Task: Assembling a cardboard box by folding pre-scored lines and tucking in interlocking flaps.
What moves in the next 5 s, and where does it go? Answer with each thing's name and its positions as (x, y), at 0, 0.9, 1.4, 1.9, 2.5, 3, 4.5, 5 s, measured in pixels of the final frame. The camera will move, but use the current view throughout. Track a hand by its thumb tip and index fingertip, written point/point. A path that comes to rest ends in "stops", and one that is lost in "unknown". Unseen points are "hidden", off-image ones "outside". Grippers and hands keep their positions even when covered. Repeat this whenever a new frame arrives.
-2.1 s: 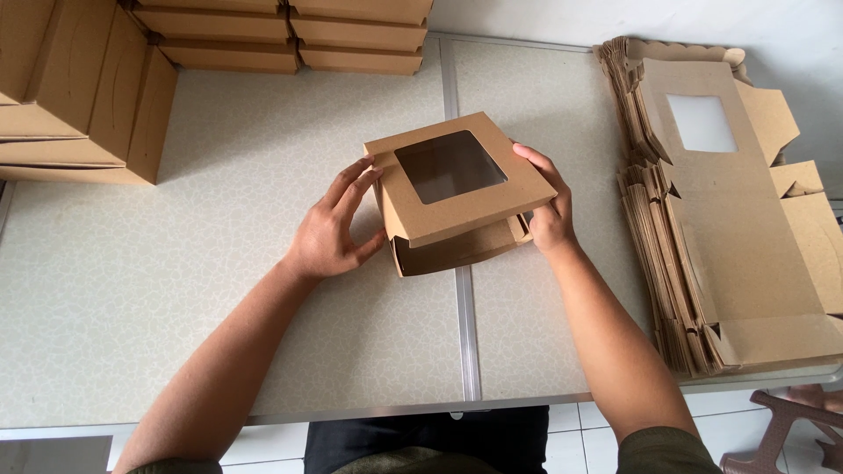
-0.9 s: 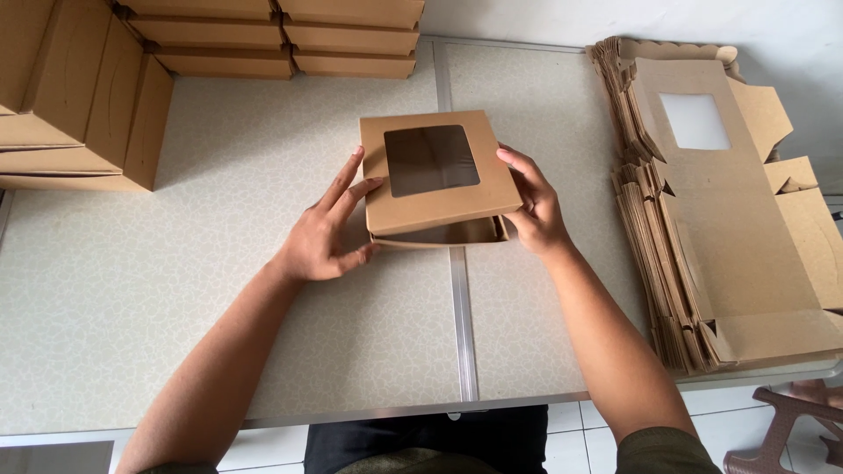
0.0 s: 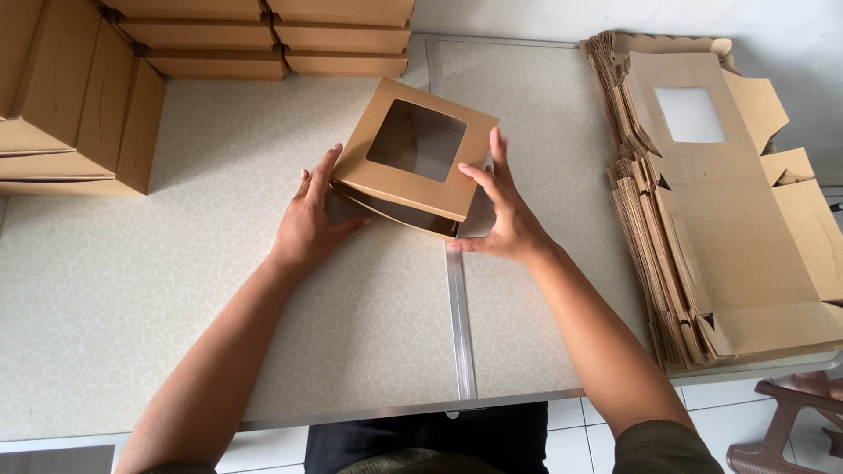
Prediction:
brown cardboard box with window: (414, 155) (407, 167) (402, 162) (400, 159) (404, 164) (410, 161) (381, 171) (383, 179)
left hand: (370, 224)/(337, 148) (364, 240)/(349, 163) (367, 239)/(347, 165) (367, 237)/(345, 161) (370, 240)/(351, 164) (376, 222)/(386, 192) (332, 186)/(299, 149) (320, 187)/(289, 127)
right hand: (447, 248)/(460, 164) (444, 248)/(451, 168) (472, 209)/(481, 203) (474, 202)/(480, 205) (472, 208)/(472, 173) (444, 230)/(432, 207) (439, 228)/(451, 178) (450, 222)/(454, 178)

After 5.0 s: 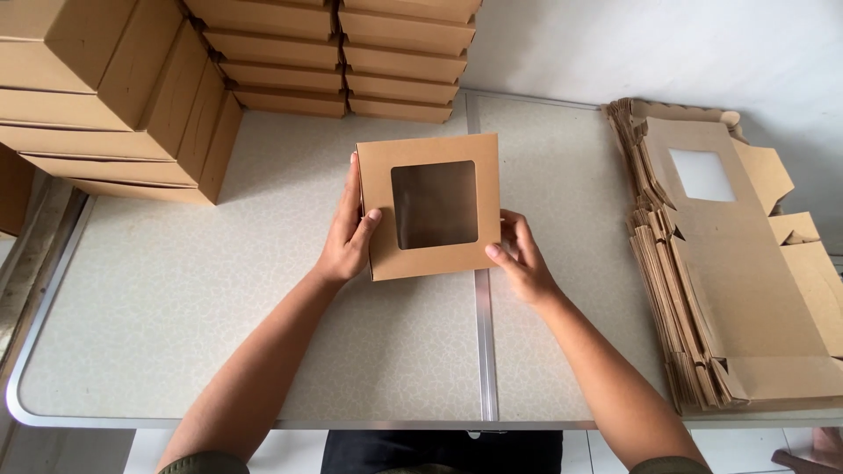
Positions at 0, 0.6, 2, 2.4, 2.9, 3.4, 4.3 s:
brown cardboard box with window: (431, 205) (458, 223) (417, 192) (297, 14) outside outside outside
left hand: (377, 208)/(358, 155) (400, 240)/(365, 178) (364, 212)/(344, 173) (302, 207)/(377, 191) (335, 209)/(385, 226) (345, 209)/(375, 243) (362, 215)/(371, 245)
right hand: (485, 249)/(489, 211) (502, 247)/(527, 202) (439, 263)/(453, 227) (359, 134)/(367, 109) outside outside (24, 54)/outside

